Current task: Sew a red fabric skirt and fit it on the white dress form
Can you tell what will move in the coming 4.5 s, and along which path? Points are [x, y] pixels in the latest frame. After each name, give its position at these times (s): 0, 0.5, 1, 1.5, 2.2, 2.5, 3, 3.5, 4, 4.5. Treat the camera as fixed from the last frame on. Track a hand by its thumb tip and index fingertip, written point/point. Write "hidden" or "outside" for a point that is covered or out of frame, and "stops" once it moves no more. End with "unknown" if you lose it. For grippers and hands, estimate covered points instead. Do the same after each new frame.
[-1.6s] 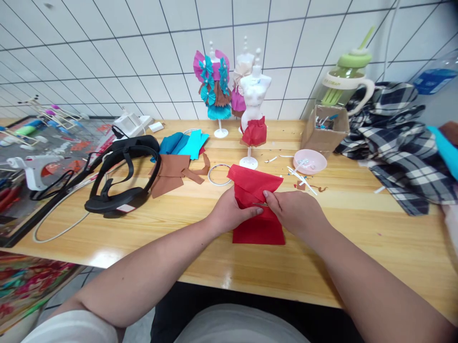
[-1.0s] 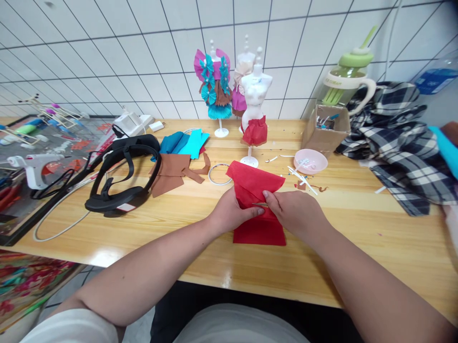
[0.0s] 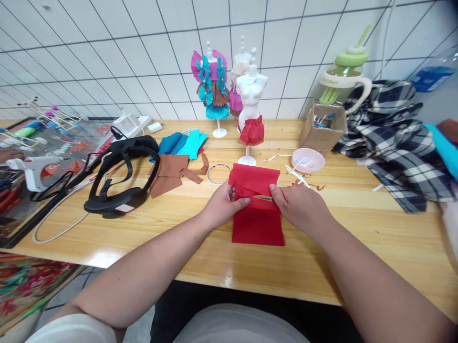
black thread snips: [266, 198] [264, 201] [263, 201] [263, 201] [262, 202] [262, 201] [261, 200] [261, 200] [259, 202] [258, 203]
left hand: [257, 200]/[251, 185] [259, 204]/[252, 186] [259, 205]/[253, 187] [259, 206]/[253, 186] [260, 208]/[254, 186] [260, 209]/[254, 187] [250, 205]/[254, 193] [250, 206]/[255, 198] [253, 208]/[259, 197] [256, 210]/[256, 191]
right hand: [272, 187]/[278, 205] [266, 190]/[274, 207] [265, 190]/[273, 207] [265, 191]/[273, 206] [263, 190]/[273, 209] [263, 191]/[273, 208] [264, 189]/[273, 209] [263, 190]/[273, 209] stops

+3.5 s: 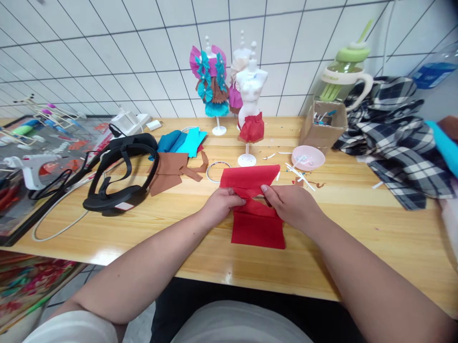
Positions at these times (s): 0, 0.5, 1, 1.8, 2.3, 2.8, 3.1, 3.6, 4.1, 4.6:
square red fabric piece: [250, 178] [249, 179] [249, 178] [247, 179] [247, 180] [249, 180] [250, 181] [267, 179] [265, 195] [254, 198]
folded red fabric sheet: [258, 225] [258, 226] [258, 227] [258, 228] [258, 229] [257, 229] [257, 230] [258, 228] [215, 184] [186, 156]
black thread snips: [260, 197] [259, 199] [258, 200] [257, 201] [256, 202] [255, 204] [254, 205] [299, 203] [277, 177] [270, 187]
left hand: [250, 203]/[254, 195] [252, 205]/[258, 194] [256, 207]/[256, 188] [259, 208]/[260, 196] [259, 211]/[262, 199] [255, 212]/[257, 208] [255, 213]/[253, 211] [255, 210]/[261, 203] unknown
right hand: [262, 188]/[272, 206] [260, 189]/[271, 205] [260, 190]/[269, 206] [259, 191]/[269, 205] [258, 192]/[271, 205] [259, 193]/[270, 206] [257, 195]/[269, 207] [309, 189]/[290, 210] [279, 173]/[274, 182] [264, 202]/[272, 183]

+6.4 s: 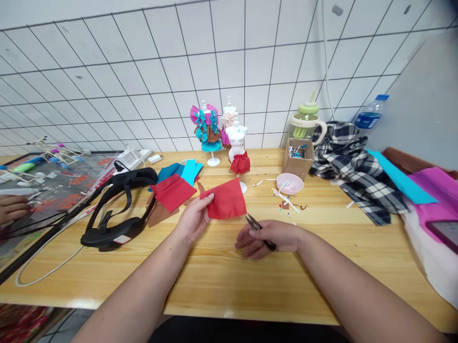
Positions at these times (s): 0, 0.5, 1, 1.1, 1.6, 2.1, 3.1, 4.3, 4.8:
square red fabric piece: [225, 200] [237, 206] [246, 216] [245, 216] [228, 198] [227, 199] [230, 200] stops
black thread snips: [261, 233] [266, 207] [269, 202] [269, 202] [269, 210] [253, 229] [257, 233] [255, 231] [254, 230]
left hand: [217, 195]/[221, 190] [233, 206]/[233, 196] [237, 215]/[246, 212] [237, 214]/[248, 210] [230, 207]/[230, 194] [231, 208]/[228, 192] [235, 215]/[233, 198] [237, 216]/[233, 199] [238, 219]/[235, 201]
right hand: [251, 224]/[243, 231] [255, 201]/[255, 209] [256, 205]/[256, 199] [255, 206]/[255, 199] [258, 202]/[255, 206] [247, 212]/[246, 229] stops

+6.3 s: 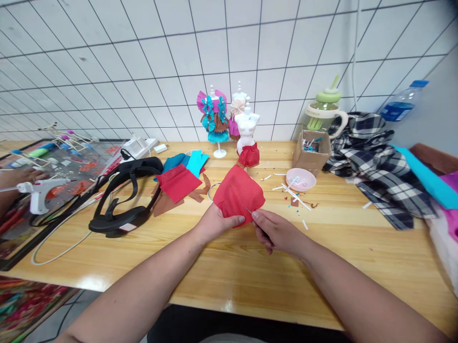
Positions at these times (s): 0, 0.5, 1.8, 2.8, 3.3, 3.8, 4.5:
black thread snips: [260, 228] [259, 227] [261, 226] [257, 223] [257, 223] [258, 225] [260, 213]
left hand: [247, 218]/[243, 202] [249, 222]/[246, 208] [239, 203]/[238, 193] [245, 211]/[240, 196] [246, 211]/[242, 197] [245, 211]/[241, 198] [241, 204]/[238, 189]
right hand: [250, 212]/[256, 227] [250, 212]/[253, 228] [251, 212]/[255, 228] [250, 212]/[251, 226] [250, 211]/[251, 225] [249, 212]/[251, 225] [249, 216]/[253, 216]

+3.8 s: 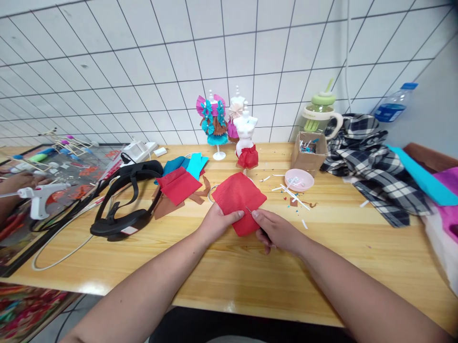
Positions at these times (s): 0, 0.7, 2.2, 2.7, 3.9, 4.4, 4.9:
black thread snips: [258, 225] [261, 214] [246, 220] [243, 221] [254, 220] [256, 220] [259, 224]
left hand: [246, 212]/[241, 199] [241, 205]/[238, 190] [238, 211]/[239, 198] [231, 200]/[235, 192] [242, 199]/[235, 184] [247, 203]/[229, 180] [247, 204]/[225, 180]
right hand: [249, 212]/[252, 226] [249, 217]/[253, 217] [245, 225]/[244, 225] [242, 223]/[242, 225] [252, 210]/[247, 224] [253, 208]/[243, 219] [254, 209]/[244, 220]

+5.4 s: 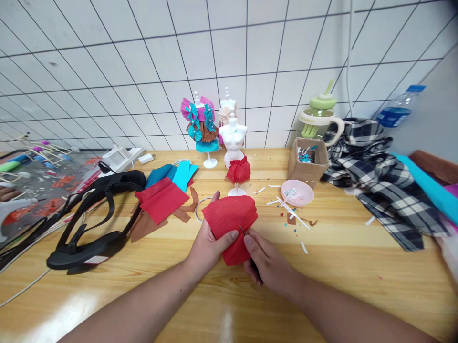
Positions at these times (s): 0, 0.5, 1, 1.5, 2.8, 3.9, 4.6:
black thread snips: [249, 248] [247, 245] [244, 241] [243, 238] stops
left hand: [238, 230]/[215, 196] [234, 226]/[225, 200] [236, 228]/[229, 203] [235, 227]/[232, 208] [239, 229]/[227, 200] [238, 228]/[227, 201] [236, 226]/[223, 199]

